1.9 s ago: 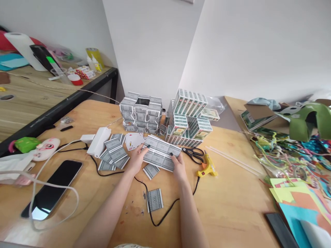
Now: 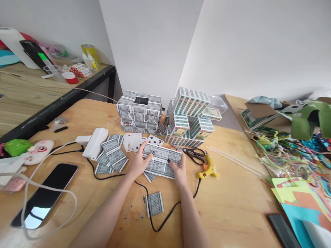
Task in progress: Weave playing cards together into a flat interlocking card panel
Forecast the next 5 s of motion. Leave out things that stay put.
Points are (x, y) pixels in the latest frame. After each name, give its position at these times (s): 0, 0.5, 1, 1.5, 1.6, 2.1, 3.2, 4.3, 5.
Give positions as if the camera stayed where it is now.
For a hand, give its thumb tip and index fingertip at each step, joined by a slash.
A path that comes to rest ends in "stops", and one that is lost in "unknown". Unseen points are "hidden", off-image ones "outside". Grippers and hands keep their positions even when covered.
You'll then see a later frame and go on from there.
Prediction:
woven playing card panel: (161, 161) (161, 161) (161, 162) (163, 155) (161, 156) (156, 165) stops
left hand: (152, 153)/(149, 142) (153, 154)/(149, 143) (153, 154)/(149, 143) (148, 151)/(151, 149) (148, 149)/(149, 151) (149, 148)/(151, 145) (152, 153)/(150, 157) (153, 153)/(152, 142) (156, 155)/(150, 140)
right hand: (171, 161)/(177, 152) (173, 159)/(176, 153) (173, 160)/(176, 154) (178, 157)/(180, 157) (176, 157)/(177, 160) (165, 166)/(163, 157) (168, 156)/(163, 158) (168, 158)/(173, 148) (164, 158)/(172, 148)

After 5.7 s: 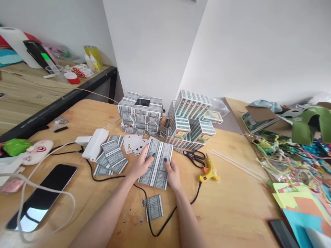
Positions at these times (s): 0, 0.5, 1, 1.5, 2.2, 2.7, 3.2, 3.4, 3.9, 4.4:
woven playing card panel: (156, 163) (156, 164) (157, 161) (157, 164) (157, 166) (155, 175) stops
left hand: (153, 155)/(151, 142) (154, 158)/(149, 144) (154, 159)/(153, 144) (156, 162)/(156, 155) (158, 161)/(157, 149) (155, 157)/(156, 154) (155, 158)/(153, 161) (156, 158)/(155, 159) (153, 154)/(149, 161) (152, 155)/(149, 163)
right hand: (166, 160)/(162, 158) (164, 162)/(160, 164) (164, 163)/(163, 159) (162, 166)/(161, 163) (165, 162)/(166, 155) (165, 161)/(163, 160) (163, 164)/(161, 162) (162, 164)/(161, 161) (167, 160)/(163, 160) (165, 162)/(163, 163)

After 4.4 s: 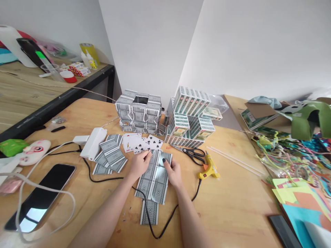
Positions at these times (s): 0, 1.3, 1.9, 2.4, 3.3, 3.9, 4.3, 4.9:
woven playing card panel: (154, 176) (157, 171) (157, 170) (157, 167) (156, 162) (157, 163) (156, 162) (161, 157)
left hand: (151, 153)/(148, 162) (152, 154)/(151, 145) (153, 153)/(153, 145) (150, 152)/(150, 146) (153, 154)/(147, 141) (155, 156)/(148, 141) (154, 154)/(150, 140) (136, 144)/(146, 140)
right hand: (165, 160)/(162, 161) (168, 158)/(176, 147) (169, 157)/(177, 146) (168, 157)/(173, 147) (165, 159)/(170, 147) (164, 160)/(172, 148) (166, 158)/(170, 148) (173, 161)/(173, 160)

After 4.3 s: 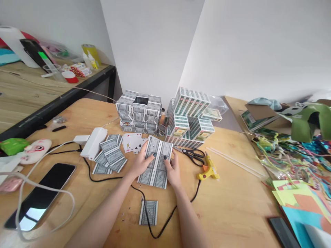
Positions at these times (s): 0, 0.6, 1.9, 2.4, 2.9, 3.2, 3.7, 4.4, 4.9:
left hand: (154, 154)/(150, 140) (136, 144)/(146, 140) (131, 141)/(148, 142) (146, 155)/(149, 151) (150, 157)/(152, 151) (151, 157)/(151, 150) (154, 158)/(153, 150) (143, 151)/(144, 155) (146, 151)/(145, 155)
right hand: (166, 158)/(170, 149) (173, 161)/(172, 161) (171, 158)/(171, 159) (167, 160)/(164, 158) (166, 160)/(162, 158) (166, 160)/(163, 159) (166, 159)/(164, 157) (165, 163)/(165, 158) (165, 163)/(165, 159)

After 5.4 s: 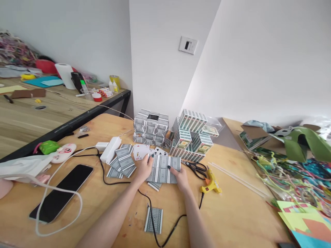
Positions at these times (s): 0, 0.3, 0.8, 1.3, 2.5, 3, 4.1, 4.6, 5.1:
woven playing card panel: (163, 169) (163, 169) (164, 170) (163, 169) (163, 168) (171, 155) (148, 164) (146, 160) (149, 166)
face-up clubs playing card: (161, 152) (161, 152) (161, 152) (161, 152) (161, 152) hidden (164, 163) (164, 162) (168, 160)
left hand: (152, 157)/(150, 162) (152, 157)/(152, 161) (153, 158)/(151, 163) (154, 157)/(154, 160) (157, 158)/(156, 155) (149, 151)/(160, 156) (142, 153)/(148, 149) (140, 154)/(145, 151) (149, 158)/(150, 155)
right hand: (171, 167)/(170, 164) (173, 166)/(171, 163) (173, 167)/(171, 165) (173, 167)/(170, 165) (175, 169)/(174, 165) (178, 167)/(178, 161) (168, 167)/(166, 165) (163, 166)/(167, 165) (172, 163)/(170, 171)

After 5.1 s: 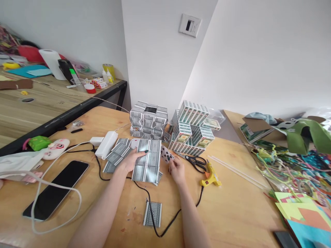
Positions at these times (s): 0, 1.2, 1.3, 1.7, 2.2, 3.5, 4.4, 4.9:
woven playing card panel: (147, 161) (149, 164) (149, 165) (148, 167) (148, 169) (150, 169) (147, 162) (150, 161)
left hand: (147, 154)/(148, 150) (151, 155)/(150, 145) (151, 155)/(150, 145) (152, 157)/(151, 149) (153, 158)/(152, 151) (156, 158)/(153, 150) (149, 152)/(150, 148) (150, 151)/(149, 146)
right hand: (171, 158)/(169, 166) (180, 156)/(179, 160) (179, 157)/(177, 159) (179, 158)/(176, 157) (179, 158)/(176, 158) (174, 156)/(170, 160) (164, 162)/(168, 155) (165, 164)/(167, 161)

